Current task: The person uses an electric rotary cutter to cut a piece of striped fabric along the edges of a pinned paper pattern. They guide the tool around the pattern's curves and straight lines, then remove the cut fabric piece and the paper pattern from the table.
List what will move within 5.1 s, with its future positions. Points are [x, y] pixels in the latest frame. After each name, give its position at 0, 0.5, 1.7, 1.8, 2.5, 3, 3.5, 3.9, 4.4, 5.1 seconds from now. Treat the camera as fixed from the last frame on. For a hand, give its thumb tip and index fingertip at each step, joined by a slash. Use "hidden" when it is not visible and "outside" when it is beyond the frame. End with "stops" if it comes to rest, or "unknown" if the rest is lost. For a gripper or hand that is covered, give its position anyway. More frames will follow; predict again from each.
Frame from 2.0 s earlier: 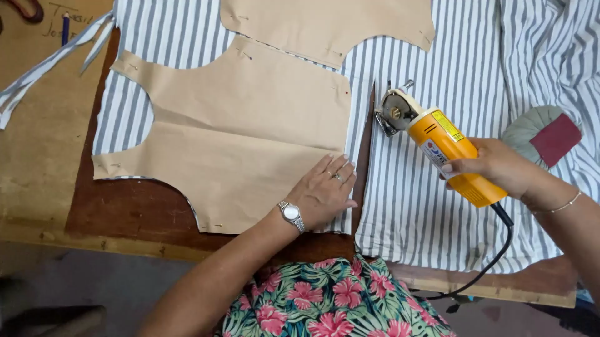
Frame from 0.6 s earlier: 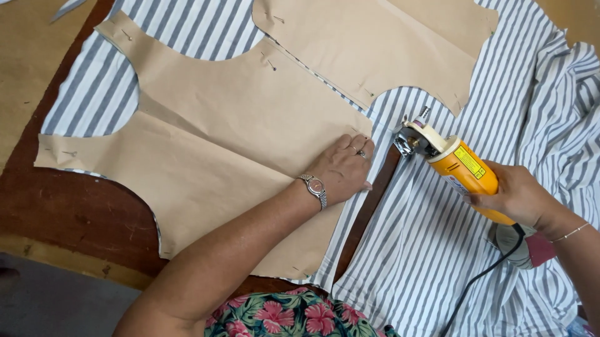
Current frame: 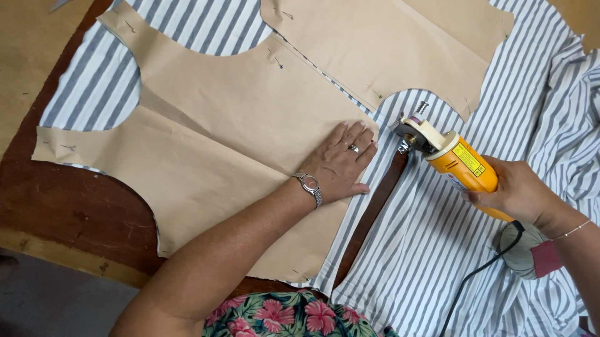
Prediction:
yellow electric rotary cutter: [457, 163] [445, 147] [426, 130] [425, 128] [401, 107] [390, 95] [405, 108] [402, 104] [395, 98] [384, 89]
left hand: [369, 190]/[374, 145] [369, 190]/[374, 143] [331, 157]/[329, 102] [331, 157]/[328, 100] [330, 159]/[311, 88] [329, 158]/[310, 87] [313, 150]/[302, 68] [312, 150]/[298, 72] [312, 151]/[297, 69] [315, 148]/[288, 66]
right hand: [464, 192]/[468, 177] [452, 179]/[451, 154] [431, 160]/[437, 139] [430, 157]/[434, 134] [405, 136]/[409, 116] [394, 125]/[400, 104] [410, 138]/[412, 117] [407, 135]/[413, 116] [399, 128]/[404, 108] [391, 118]/[397, 99]

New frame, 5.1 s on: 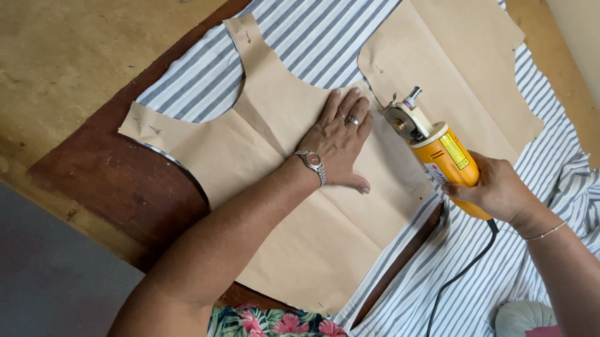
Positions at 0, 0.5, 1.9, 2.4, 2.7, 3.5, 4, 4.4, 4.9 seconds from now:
yellow electric rotary cutter: [442, 157] [437, 146] [418, 106] [377, 60] [322, 6] [531, 262] [494, 334] [483, 313] [462, 287]
left hand: [368, 192]/[368, 113] [369, 191]/[363, 116] [359, 196]/[360, 114] [359, 196]/[359, 112] [355, 194]/[356, 118] [357, 192]/[369, 137] [324, 316]/[322, 300] [280, 331]/[281, 314] outside/[206, 331]
right hand: [445, 185]/[449, 169] [439, 176]/[442, 155] [420, 136]/[425, 119] [377, 92]/[387, 76] [313, 41]/[333, 29] [552, 317]/[497, 256] outside/[471, 325] [462, 329]/[475, 317] [441, 311]/[460, 322]

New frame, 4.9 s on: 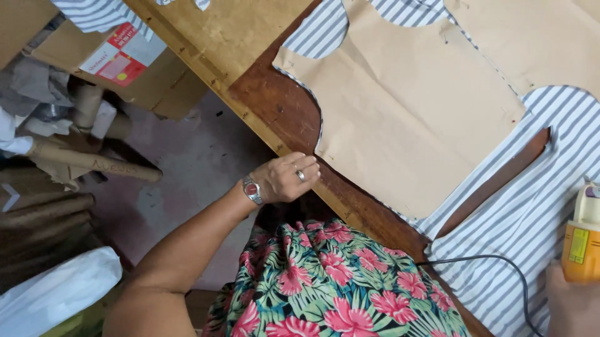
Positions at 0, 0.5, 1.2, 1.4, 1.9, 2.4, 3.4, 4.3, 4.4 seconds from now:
yellow electric rotary cutter: [585, 239] [551, 220] stops
brown paper bodice pattern pinned to striped fabric: [408, 108] [403, 112] [369, 106] [343, 94] [389, 68] stops
left hand: [317, 174]/[314, 173] [276, 69]/[279, 75] [263, 53]/[257, 53] [240, 73]/[233, 65] [309, 182]/[313, 175] [350, 144]/[357, 150] [341, 157]/[338, 156] [337, 180]/[330, 172] [341, 176]/[331, 169]
right hand: [553, 261]/[584, 281] [507, 252]/[542, 245] [439, 153]/[451, 174] [427, 131]/[436, 138] [470, 45]/[493, 30] unknown

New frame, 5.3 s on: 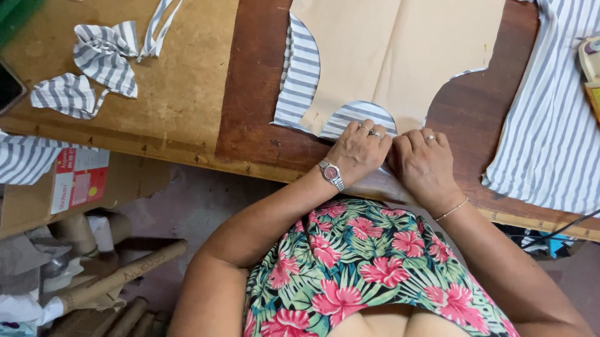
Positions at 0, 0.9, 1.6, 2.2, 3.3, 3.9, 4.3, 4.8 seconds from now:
left hand: [384, 140]/[380, 145] [357, 134]/[360, 132] [376, 150]/[375, 150] [386, 188]/[390, 152] [385, 148]/[388, 159] [393, 145]/[391, 143] [388, 151]/[391, 147] [398, 156]/[393, 159]
right hand: [396, 148]/[402, 145] [391, 150]/[394, 145] [393, 163]/[389, 157] [594, 118]/outside [542, 115]/[556, 109] [407, 157]/[411, 147] [401, 154]/[408, 154] [424, 160]/[425, 152]

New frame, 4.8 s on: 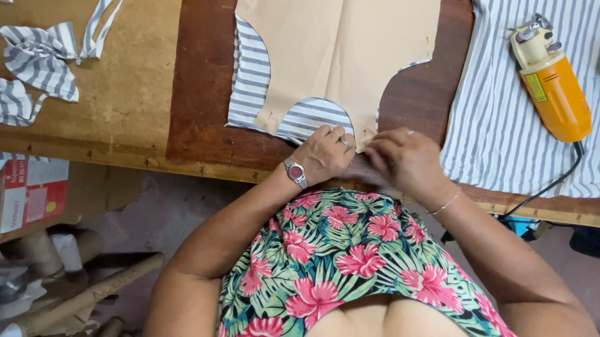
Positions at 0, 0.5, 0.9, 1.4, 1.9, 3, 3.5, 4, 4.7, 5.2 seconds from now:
yellow electric rotary cutter: [550, 84] [545, 75] [549, 74] [558, 125] [410, 239] [389, 211] [386, 196] [381, 173] [385, 153] [387, 141]
brown paper bodice pattern pinned to striped fabric: [335, 47] [335, 47] [335, 47] [335, 47] [335, 47] [335, 47] [335, 47] [335, 47] [336, 37] [339, 29]
left hand: [351, 149]/[346, 151] [340, 154]/[347, 151] [341, 161]/[346, 153] [333, 165]/[338, 155] [336, 177]/[337, 151] [333, 171]/[332, 153] [332, 171]/[330, 155] stops
right hand: [375, 150]/[375, 143] [526, 98]/[573, 66] [520, 93]/[571, 81] [540, 124]/[541, 121] [400, 266]/[396, 250] [363, 234]/[383, 227] [359, 217]/[381, 209] [352, 196]/[372, 189] [361, 181]/[378, 169] [365, 173]/[383, 158]

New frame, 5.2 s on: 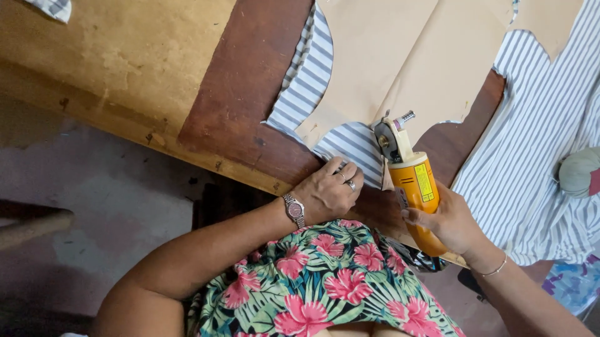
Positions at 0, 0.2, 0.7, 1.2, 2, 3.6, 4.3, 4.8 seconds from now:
yellow electric rotary cutter: [412, 183] [417, 192] [412, 233] [416, 227] [403, 214] [391, 185] [398, 189] [470, 277]
brown paper bodice pattern pinned to striped fabric: [408, 61] [423, 72] [467, 130] [462, 125] [378, 115] [331, 132] [344, 127] [344, 127]
semicircular striped fabric scrap: hidden hidden [364, 181] [366, 182] [343, 183] [345, 191] [342, 196] [201, 42]
left hand: [357, 195]/[357, 185] [355, 203]/[358, 192] [348, 223]/[353, 214] [352, 215]/[350, 211] [328, 214]/[328, 213] [334, 205]/[332, 206] [332, 209]/[337, 206] [229, 87]/[236, 85]
right hand: [397, 213]/[409, 199] [399, 223]/[411, 208] [393, 260]/[405, 244] [398, 256]/[410, 238] [384, 248]/[402, 225] [394, 230]/[393, 188] [395, 235]/[387, 199] [461, 309]/[444, 268]

